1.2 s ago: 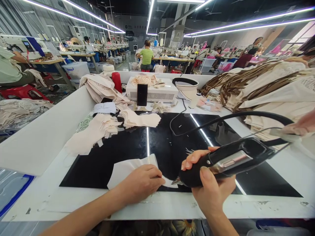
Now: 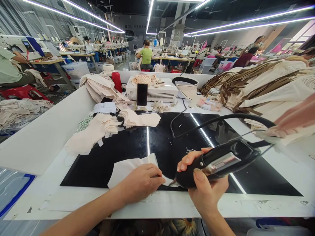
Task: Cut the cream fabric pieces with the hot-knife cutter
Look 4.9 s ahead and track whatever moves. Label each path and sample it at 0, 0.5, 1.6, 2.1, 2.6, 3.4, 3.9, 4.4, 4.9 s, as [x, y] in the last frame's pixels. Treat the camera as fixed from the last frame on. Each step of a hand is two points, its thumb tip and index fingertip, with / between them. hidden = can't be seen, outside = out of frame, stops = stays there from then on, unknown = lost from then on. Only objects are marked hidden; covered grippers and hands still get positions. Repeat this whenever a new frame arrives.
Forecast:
black hot-knife cutter: [218, 163] [219, 163] [218, 155] [209, 142] [193, 135] [193, 139] [192, 144] [190, 147] [199, 147]
cream fabric piece: [138, 172] [138, 172] [148, 167] [146, 178] [143, 178] [143, 181] [143, 180] [142, 183] [144, 183]
left hand: [162, 181]/[165, 184] [161, 181]/[165, 184] [152, 172]/[155, 173] [152, 169]/[155, 168] [156, 178]/[160, 162] [155, 178]/[160, 166] [155, 178]/[163, 163] [154, 177]/[165, 163] [151, 172]/[152, 170]
right hand: [192, 166]/[203, 152] [195, 164]/[204, 152] [196, 154]/[209, 145] [190, 144]/[200, 138] [176, 139]/[185, 133] [176, 141]/[185, 135] [176, 147]/[184, 139] [172, 151]/[181, 141] [181, 150]/[191, 139]

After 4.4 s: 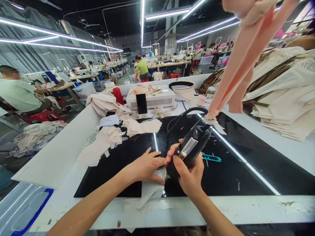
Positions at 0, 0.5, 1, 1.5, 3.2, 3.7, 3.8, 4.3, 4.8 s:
black hot-knife cutter: [190, 149] [197, 148] [200, 149] [198, 154] [174, 139] [173, 140] [174, 140] [193, 148] [210, 162]
cream fabric piece: [150, 191] [153, 191] [147, 188] [149, 188] [153, 197] [153, 197] [153, 197] [154, 195] [154, 197]
left hand: [163, 185]/[172, 169] [158, 179]/[159, 176] [147, 178]/[154, 183] [152, 168]/[156, 169] [152, 176]/[155, 179] [151, 176]/[154, 180] [151, 176]/[154, 180] [152, 176]/[154, 179] [154, 181]/[155, 185]
right hand: [172, 154]/[180, 143] [179, 152]/[188, 141] [181, 155]/[188, 142] [179, 162]/[185, 148] [158, 144]/[166, 134] [158, 144]/[166, 134] [157, 144]/[166, 134] [173, 153]/[182, 140] [188, 166]/[196, 152]

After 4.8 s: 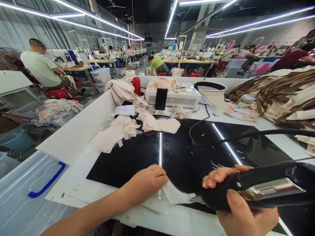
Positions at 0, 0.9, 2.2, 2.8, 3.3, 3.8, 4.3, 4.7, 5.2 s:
black hot-knife cutter: [263, 188] [262, 190] [207, 154] [216, 158] [234, 167] [235, 169] [212, 157] [223, 160] [221, 161]
cream fabric piece: [162, 198] [161, 198] [158, 199] [159, 199] [162, 189] [162, 190] stops
left hand: [164, 181]/[165, 186] [163, 186]/[163, 187] [162, 187]/[164, 188] [161, 186]/[163, 187] [166, 184]/[170, 186] [163, 190]/[167, 190] stops
right hand: [227, 184]/[237, 169] [225, 183]/[236, 167] [184, 155]/[194, 146] [191, 159]/[201, 149] [207, 167]/[220, 156] [208, 167]/[221, 157] [188, 159]/[199, 149] [194, 160]/[204, 150] [193, 161]/[204, 151]

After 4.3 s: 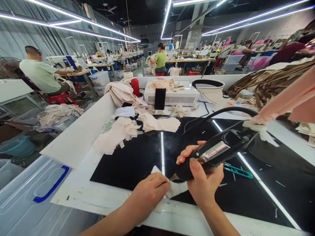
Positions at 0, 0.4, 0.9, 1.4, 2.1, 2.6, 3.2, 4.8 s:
black hot-knife cutter: [213, 153] [224, 156] [222, 156] [232, 159] [231, 161] [229, 161] [223, 159] [241, 134]
cream fabric piece: [164, 191] [166, 191] [165, 190] [166, 189] [159, 187] [159, 187] [160, 188] [163, 191]
teal thread snips: [236, 170] [236, 170] [236, 170] [236, 170] [236, 170] [236, 170] [236, 170] [233, 177]
left hand: [169, 190]/[172, 188] [169, 190]/[172, 187] [168, 190]/[172, 187] [168, 189]/[172, 187] [176, 192]/[179, 191] [174, 193]/[178, 192] [175, 195]/[179, 194] [169, 171]/[162, 173]
right hand: [189, 156]/[199, 146] [195, 156]/[205, 146] [194, 158]/[205, 147] [202, 160]/[213, 149] [204, 162]/[215, 151] [201, 162]/[213, 152] [198, 162]/[209, 152] [228, 180]/[224, 178]

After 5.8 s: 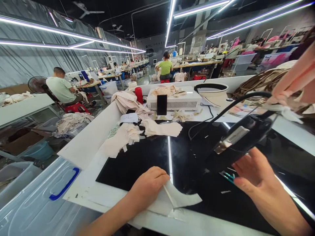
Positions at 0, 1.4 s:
left hand: [164, 179]/[171, 179] [167, 188]/[172, 187]

